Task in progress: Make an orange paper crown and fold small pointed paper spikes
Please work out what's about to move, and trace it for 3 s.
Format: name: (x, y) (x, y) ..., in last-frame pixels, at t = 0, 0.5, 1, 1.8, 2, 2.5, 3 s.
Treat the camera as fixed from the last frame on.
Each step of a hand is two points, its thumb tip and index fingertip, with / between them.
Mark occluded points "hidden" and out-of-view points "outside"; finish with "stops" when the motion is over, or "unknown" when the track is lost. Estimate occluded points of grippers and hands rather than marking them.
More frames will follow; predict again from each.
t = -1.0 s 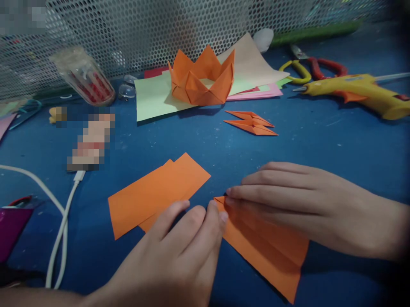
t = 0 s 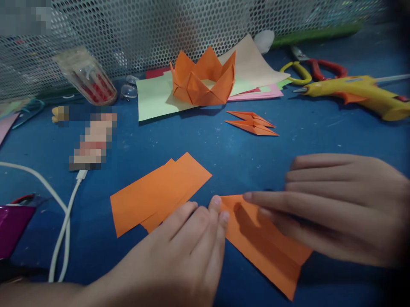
orange folding paper: (266, 239) (263, 235) (266, 234) (259, 232) (262, 233) stops
left hand: (214, 242)/(227, 216) (213, 239)/(227, 213) (214, 234)/(227, 213) (215, 233)/(228, 207) (214, 233)/(227, 208) (212, 227)/(226, 206) (228, 229)/(244, 195)
right hand: (258, 202)/(240, 200) (234, 195)/(233, 202) (242, 189)/(223, 201) (249, 197)/(221, 201) (253, 192)/(231, 204) (241, 184)/(230, 197) (242, 195)/(238, 205)

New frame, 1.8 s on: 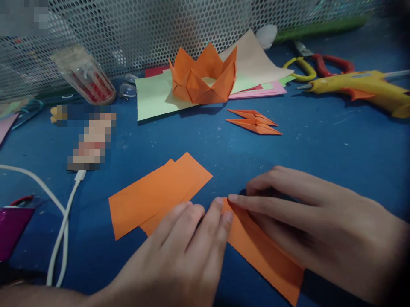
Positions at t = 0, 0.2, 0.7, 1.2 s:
left hand: (215, 244)/(229, 213) (214, 244)/(229, 215) (212, 237)/(227, 212) (229, 237)/(247, 200)
right hand: (252, 205)/(222, 207) (257, 200)/(233, 211) (244, 191)/(231, 204) (244, 202)/(241, 213)

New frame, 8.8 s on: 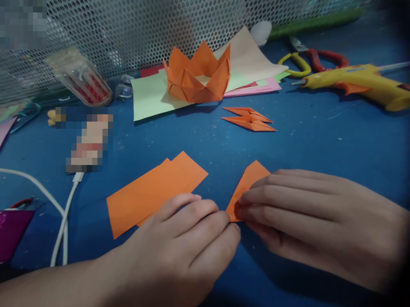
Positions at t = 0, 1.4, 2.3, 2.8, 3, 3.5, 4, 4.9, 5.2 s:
orange folding paper: (251, 185) (246, 206) (253, 200) (257, 195) (257, 193) (257, 193) (264, 189) (254, 199) (262, 208)
left hand: (220, 236)/(234, 231) (222, 223)/(228, 228) (219, 242)/(239, 228) (232, 235)/(252, 210) (224, 235)/(246, 216) (193, 222)/(238, 219) (217, 241)/(242, 217) (214, 248)/(234, 244) (205, 248)/(240, 251)
right hand: (244, 212)/(242, 229) (237, 203)/(251, 221) (241, 197)/(256, 213) (244, 193)/(252, 205) (248, 193)/(253, 205) (259, 191)/(248, 202) (282, 184)/(251, 208) (264, 204)/(246, 210) (246, 229)/(224, 196)

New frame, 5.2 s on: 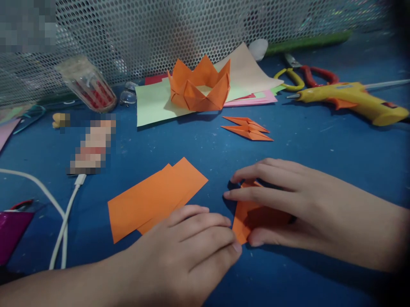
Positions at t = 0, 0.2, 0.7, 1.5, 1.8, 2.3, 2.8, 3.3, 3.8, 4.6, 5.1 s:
orange folding paper: (258, 213) (245, 206) (229, 198) (238, 205) (244, 204) (247, 212) (248, 211) (246, 217) (246, 216) (244, 212) (250, 214)
left hand: (207, 248)/(239, 252) (206, 246)/(241, 253) (219, 257)/(245, 257) (223, 277)/(252, 254) (218, 253)/(235, 224) (225, 255)/(238, 227) (232, 267)/(269, 257) (229, 268)/(256, 255) (225, 253)/(252, 249) (210, 232)/(228, 219) (214, 232)/(230, 220)
right hand: (244, 231)/(224, 202) (245, 226)/(222, 190) (236, 206)/(236, 188) (245, 187)/(230, 199) (250, 184)/(227, 193) (244, 185)/(229, 182) unknown

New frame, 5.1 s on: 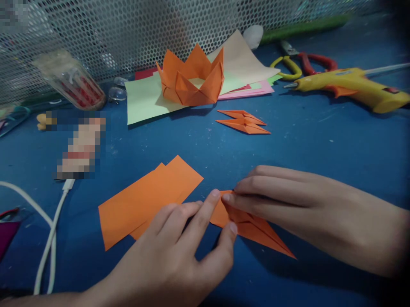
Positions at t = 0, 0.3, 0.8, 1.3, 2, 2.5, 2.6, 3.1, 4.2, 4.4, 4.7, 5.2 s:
orange folding paper: (247, 221) (247, 223) (247, 223) (248, 225) (231, 219) (234, 211) (234, 209) (232, 204) (228, 200) (227, 198) stops
left hand: (207, 241)/(226, 227) (228, 268)/(226, 230) (243, 294)/(227, 231) outside/(231, 228) (226, 294)/(211, 209) (224, 292)/(217, 224) (220, 288)/(217, 222) (219, 281)/(217, 218) (220, 267)/(213, 221) (211, 261)/(217, 217) (213, 264)/(218, 218) (219, 271)/(219, 228)
right hand: (270, 215)/(229, 218) (253, 212)/(220, 217) (269, 188)/(227, 208) (247, 209)/(210, 196) (257, 220)/(241, 224) (264, 202)/(238, 206) (257, 207)/(239, 207) (248, 223)/(245, 221) (233, 218)/(244, 223) (230, 211)/(240, 220) (226, 203)/(241, 218) (228, 203)/(244, 218)

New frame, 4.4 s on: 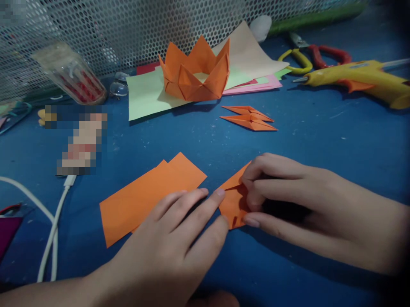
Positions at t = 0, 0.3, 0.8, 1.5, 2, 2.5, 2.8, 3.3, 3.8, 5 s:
orange folding paper: (237, 199) (235, 195) (235, 196) (234, 199) (233, 198) (229, 198) (229, 197) (228, 197) (228, 195) (237, 221)
left hand: (219, 268)/(225, 219) (223, 273)/(227, 221) (231, 281)/(228, 231) (238, 285)/(231, 230) (234, 288)/(229, 235) (226, 279)/(229, 230) (234, 282)/(229, 233) (234, 281)/(220, 236) (220, 264)/(225, 246) (229, 304)/(230, 229)
right hand: (243, 214)/(253, 224) (238, 205)/(254, 221) (240, 204)/(256, 221) (257, 221)/(245, 232) (253, 218)/(239, 226) (232, 213)/(236, 225) (232, 206)/(234, 223) (233, 204)/(220, 201) (236, 197)/(226, 204) (242, 202)/(214, 197)

